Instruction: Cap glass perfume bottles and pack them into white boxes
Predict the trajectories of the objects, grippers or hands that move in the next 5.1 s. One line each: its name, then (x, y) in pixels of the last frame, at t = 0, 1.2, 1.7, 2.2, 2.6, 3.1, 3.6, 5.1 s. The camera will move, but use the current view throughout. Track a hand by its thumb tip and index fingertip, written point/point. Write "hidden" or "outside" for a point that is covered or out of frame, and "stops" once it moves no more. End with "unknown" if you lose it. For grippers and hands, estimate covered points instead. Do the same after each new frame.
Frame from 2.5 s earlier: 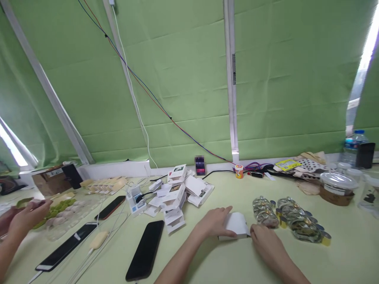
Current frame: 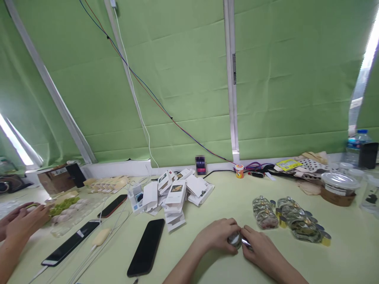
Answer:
round glass perfume bottle: (233, 238) (249, 236) (269, 231) (269, 227) (269, 227) (272, 227) (272, 221) (259, 203)
metallic bottle cap: (246, 243) (284, 242) (286, 235) (284, 231) (286, 226) stops
row of glass perfume bottles: (265, 212) (265, 212) (265, 212) (265, 212) (265, 212) (265, 211) (264, 207) (255, 195)
row of glass perfume bottles: (297, 219) (297, 219) (297, 219) (297, 219) (297, 219) (297, 219) (297, 219) (295, 209)
left hand: (237, 256)/(241, 236) (251, 246)/(245, 232) (261, 241)/(264, 230) (261, 236)/(264, 225) (255, 216)/(249, 207) unknown
right hand: (247, 244)/(240, 241) (284, 245)/(279, 239) (292, 239)/(282, 231) (296, 232)/(286, 230) (293, 227)/(287, 216) (282, 235)/(267, 192) (278, 226)/(258, 195) (309, 233)/(284, 190)

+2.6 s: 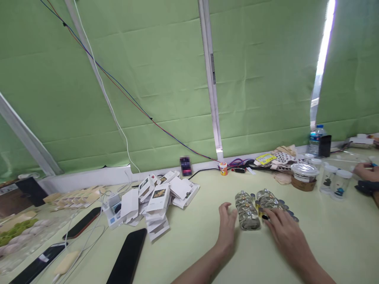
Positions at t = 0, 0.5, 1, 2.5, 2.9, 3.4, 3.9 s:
round glass perfume bottle: (250, 222) (253, 222) (253, 215) (242, 200) stops
row of glass perfume bottles: (246, 207) (247, 207) (246, 203) (238, 193) stops
row of glass perfume bottles: (269, 202) (269, 202) (269, 202) (271, 203) (266, 197) (259, 189) (259, 189)
right hand: (270, 219)/(265, 210) (262, 228)/(248, 188) (258, 220)/(241, 192) (284, 222)/(262, 185) (279, 212)/(258, 183) (269, 202)/(250, 176) (286, 204)/(274, 179)

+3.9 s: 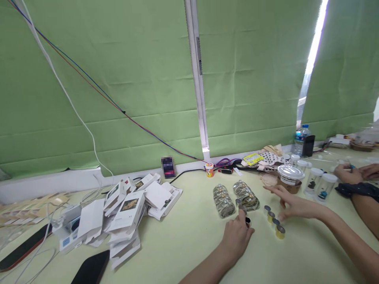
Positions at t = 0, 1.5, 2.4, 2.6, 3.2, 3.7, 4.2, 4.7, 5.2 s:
metallic bottle cap: (248, 221) hidden hidden hidden (248, 223) (248, 222) (249, 221) (246, 214) (241, 210)
row of gold caps: (274, 221) hidden (259, 195) (259, 195) hidden hidden hidden hidden hidden
left hand: (251, 230)/(244, 213) (262, 237)/(246, 211) (262, 237)/(247, 210) (262, 237)/(247, 210) (255, 234)/(240, 226) (253, 230)/(244, 222) (251, 227)/(245, 221) (246, 225)/(246, 220) (246, 222)/(248, 222)
right hand: (272, 215)/(260, 185) (257, 192)/(254, 192) (267, 179)/(256, 185) (268, 179)/(254, 184) (251, 197)/(244, 190) (240, 204)/(241, 206) (244, 211)/(241, 211) (241, 206)/(239, 206) (234, 201)/(233, 196)

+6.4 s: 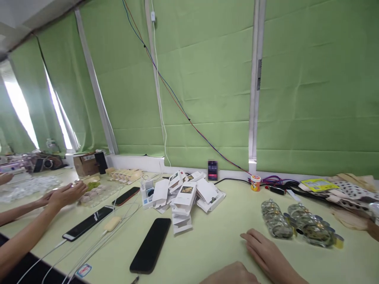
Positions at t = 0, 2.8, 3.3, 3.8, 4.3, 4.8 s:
white box with yellow picture: (185, 195) (185, 195) (185, 195) (185, 193) (205, 190) (244, 228)
right hand: (249, 247)/(238, 237) (217, 177)/(212, 171) (226, 194)/(221, 190) (243, 275)/(238, 243) (245, 267)/(235, 241) (255, 229)/(247, 228)

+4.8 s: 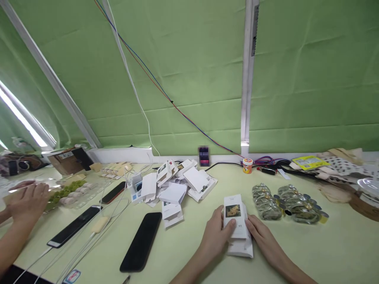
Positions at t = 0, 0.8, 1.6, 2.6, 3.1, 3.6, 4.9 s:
white box with yellow picture: (235, 218) (237, 213) (234, 208) (238, 209) (238, 210) (243, 214) (241, 206)
left hand: (234, 221)/(227, 206) (232, 218)/(223, 197) (234, 233)/(223, 195) (240, 243)/(215, 192) (241, 242)/(217, 194) (248, 248)/(227, 200) (237, 228)/(217, 191)
right hand: (245, 219)/(237, 216) (248, 219)/(245, 202) (246, 231)/(242, 204) (252, 220)/(243, 205) (250, 221)/(242, 208) (251, 222)/(241, 213) (248, 223)/(241, 208)

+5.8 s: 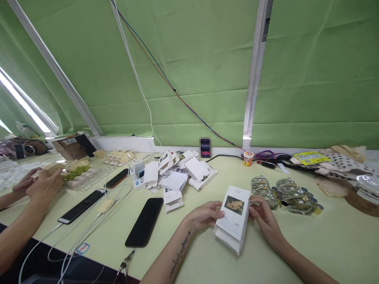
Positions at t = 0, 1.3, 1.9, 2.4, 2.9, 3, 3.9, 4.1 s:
white box with yellow picture: (234, 212) (227, 193) (229, 193) (230, 194) (229, 197) (229, 196) (227, 191) (227, 191)
left hand: (227, 216)/(231, 208) (223, 196)/(225, 195) (225, 216)/(228, 193) (227, 216)/(227, 195) (230, 216)/(228, 198) (230, 217)/(228, 198) (229, 211)/(225, 192) (232, 212)/(227, 192)
right hand: (251, 207)/(249, 203) (242, 214)/(239, 197) (246, 210)/(240, 193) (251, 210)/(241, 193) (242, 211)/(237, 198) (242, 210)/(237, 198) (244, 210)/(240, 193) (245, 208)/(240, 191)

